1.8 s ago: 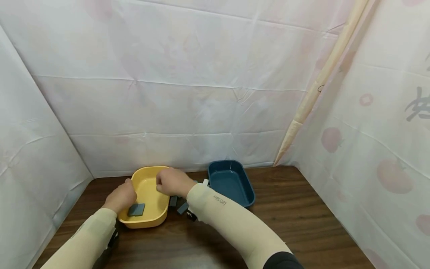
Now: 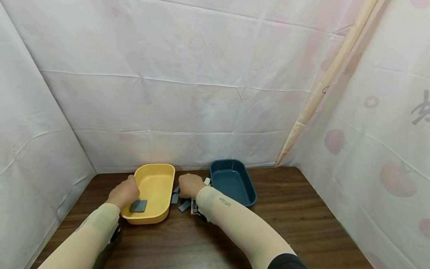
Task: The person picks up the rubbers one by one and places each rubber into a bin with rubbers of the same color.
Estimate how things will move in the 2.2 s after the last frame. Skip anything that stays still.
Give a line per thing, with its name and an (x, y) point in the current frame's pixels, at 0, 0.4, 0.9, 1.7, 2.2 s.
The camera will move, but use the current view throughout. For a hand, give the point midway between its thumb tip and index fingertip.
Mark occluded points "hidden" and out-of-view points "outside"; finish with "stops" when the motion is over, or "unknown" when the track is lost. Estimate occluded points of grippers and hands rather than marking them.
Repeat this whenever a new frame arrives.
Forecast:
blue-gray rubber: hidden hidden (174, 181) (149, 200) hidden
right hand: (180, 194) (181, 194) (173, 187) (151, 204) unknown

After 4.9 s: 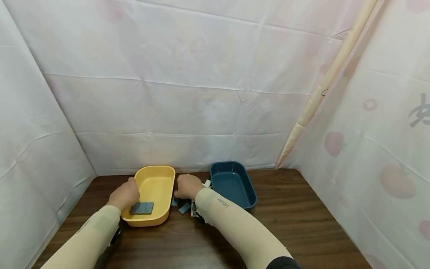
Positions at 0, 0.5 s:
blue-gray rubber: (176, 191) (176, 177)
right hand: (177, 195) (177, 181)

